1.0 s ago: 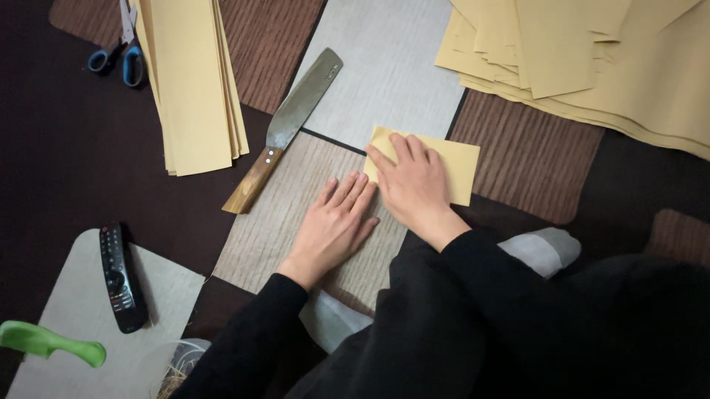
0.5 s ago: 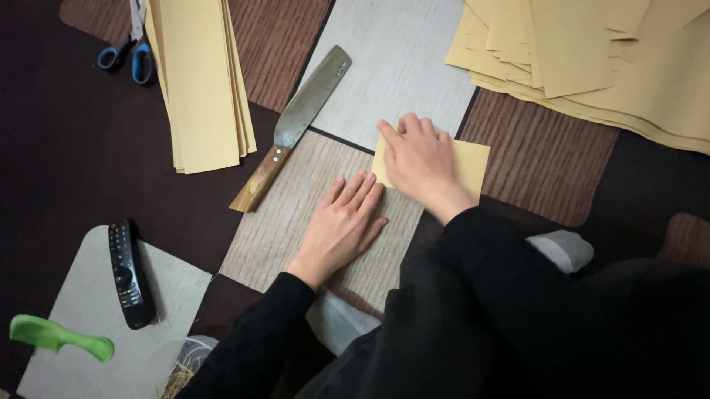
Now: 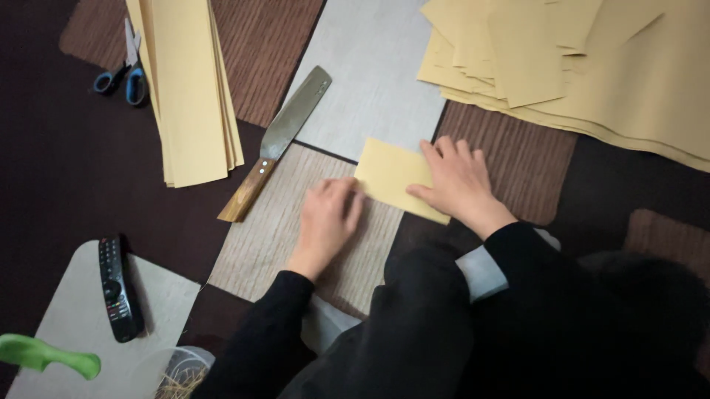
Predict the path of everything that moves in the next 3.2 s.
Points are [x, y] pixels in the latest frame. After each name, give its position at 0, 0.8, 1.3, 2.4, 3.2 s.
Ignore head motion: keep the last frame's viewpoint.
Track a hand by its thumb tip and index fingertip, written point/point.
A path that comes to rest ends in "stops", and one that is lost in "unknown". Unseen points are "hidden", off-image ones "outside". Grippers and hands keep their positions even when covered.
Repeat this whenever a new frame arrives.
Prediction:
folded yellow paper: [408, 181] [435, 180] [465, 169] [513, 155] [487, 165]
large knife with wooden handle: [276, 142] [276, 142] [277, 140] [349, 166] [397, 161]
left hand: [361, 198]/[358, 185] [387, 155]/[386, 158] [272, 163]/[257, 150] [330, 202]/[311, 175] [380, 193]/[365, 166]
right hand: [410, 190]/[425, 144] [435, 198]/[447, 201] [471, 182]/[476, 187] [521, 163]/[513, 169] [493, 175]/[494, 181]

